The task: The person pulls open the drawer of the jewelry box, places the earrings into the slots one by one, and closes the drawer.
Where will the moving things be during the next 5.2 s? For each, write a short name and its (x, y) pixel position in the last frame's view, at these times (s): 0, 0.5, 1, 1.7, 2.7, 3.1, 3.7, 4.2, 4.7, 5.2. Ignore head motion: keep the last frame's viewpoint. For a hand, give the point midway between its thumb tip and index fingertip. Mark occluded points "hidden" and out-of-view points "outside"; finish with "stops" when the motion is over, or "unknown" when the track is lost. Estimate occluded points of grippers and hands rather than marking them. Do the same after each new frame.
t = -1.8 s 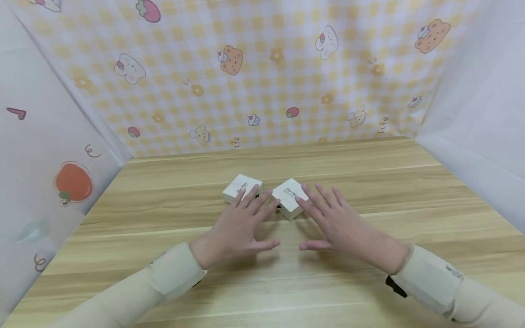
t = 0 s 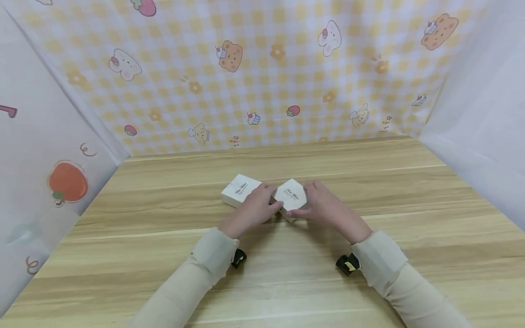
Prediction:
white jewelry box sleeve: (290, 197) (290, 196) (291, 196) (289, 198) (284, 206) (283, 207) (284, 209) (281, 210) stops
left hand: (278, 196) (279, 197) (279, 200) (277, 207) (265, 215) (263, 218) (265, 218) (262, 220) (261, 224) (263, 227)
right hand: (292, 206) (290, 206) (289, 207) (291, 205) (288, 212) (288, 211) (293, 216) (290, 219) (291, 220) (284, 218)

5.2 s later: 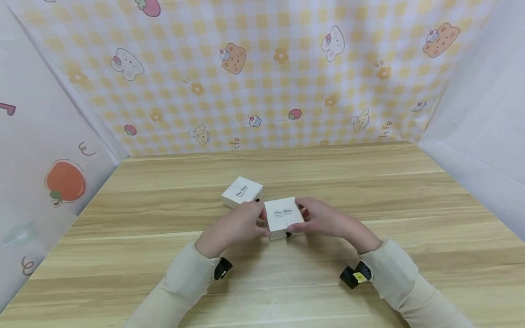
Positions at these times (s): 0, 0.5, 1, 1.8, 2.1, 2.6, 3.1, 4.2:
white jewelry box sleeve: (282, 215) (283, 216) (284, 217) (283, 217) (281, 217) (279, 221) (278, 227) (278, 229)
left hand: (265, 230) (266, 230) (265, 230) (264, 222) (265, 218) (270, 217) (278, 225) (278, 230)
right hand: (286, 222) (281, 224) (282, 223) (283, 221) (282, 221) (280, 223) (276, 227) (280, 230)

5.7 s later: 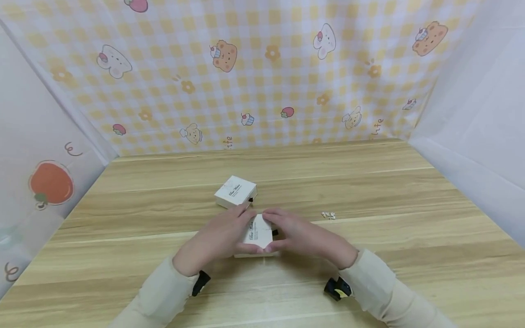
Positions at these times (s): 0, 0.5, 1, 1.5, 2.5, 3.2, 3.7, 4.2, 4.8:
right hand: (261, 234) (257, 235) (255, 235) (260, 230) (266, 237) (268, 236) (271, 236) (275, 236) (281, 235)

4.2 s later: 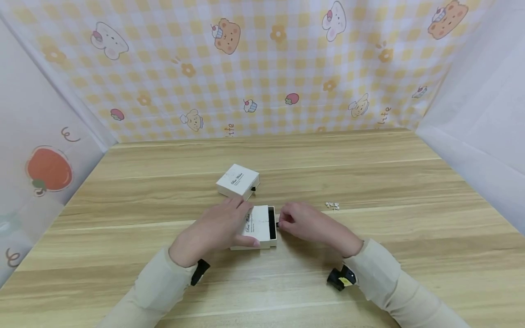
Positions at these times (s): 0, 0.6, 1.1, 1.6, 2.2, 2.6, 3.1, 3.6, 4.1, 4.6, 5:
right hand: (279, 228) (285, 227) (290, 226) (292, 227) (295, 227) (295, 227) (291, 216) (270, 225) (266, 226) (268, 226) (272, 226)

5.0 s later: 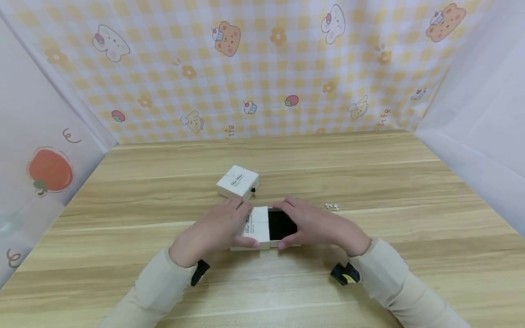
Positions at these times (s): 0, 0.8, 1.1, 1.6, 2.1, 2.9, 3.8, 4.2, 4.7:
white jewelry box sleeve: (255, 226) (257, 227) (257, 227) (257, 227) (264, 232) stops
left hand: (252, 228) (253, 227) (252, 228) (253, 226) (268, 222) (278, 226) stops
right hand: (272, 227) (279, 227) stops

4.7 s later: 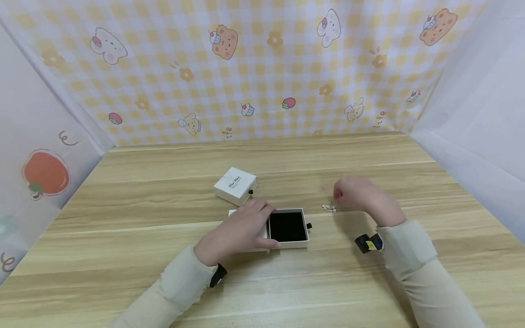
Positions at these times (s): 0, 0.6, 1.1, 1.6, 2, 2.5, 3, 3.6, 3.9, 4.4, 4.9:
small stud earring: hidden hidden (332, 208) (331, 206) (329, 202) (310, 206) (290, 212) (288, 214) (287, 215) (281, 200) (279, 195)
left hand: (274, 228) (274, 228) (274, 229) (275, 228) (275, 220) (277, 210) (282, 213) (282, 216) (281, 216) (276, 204) (271, 199)
right hand: (334, 203) (332, 207) (333, 209) (333, 207) (330, 205) (309, 206) (289, 211) (288, 212) (286, 213) (284, 198) (281, 199)

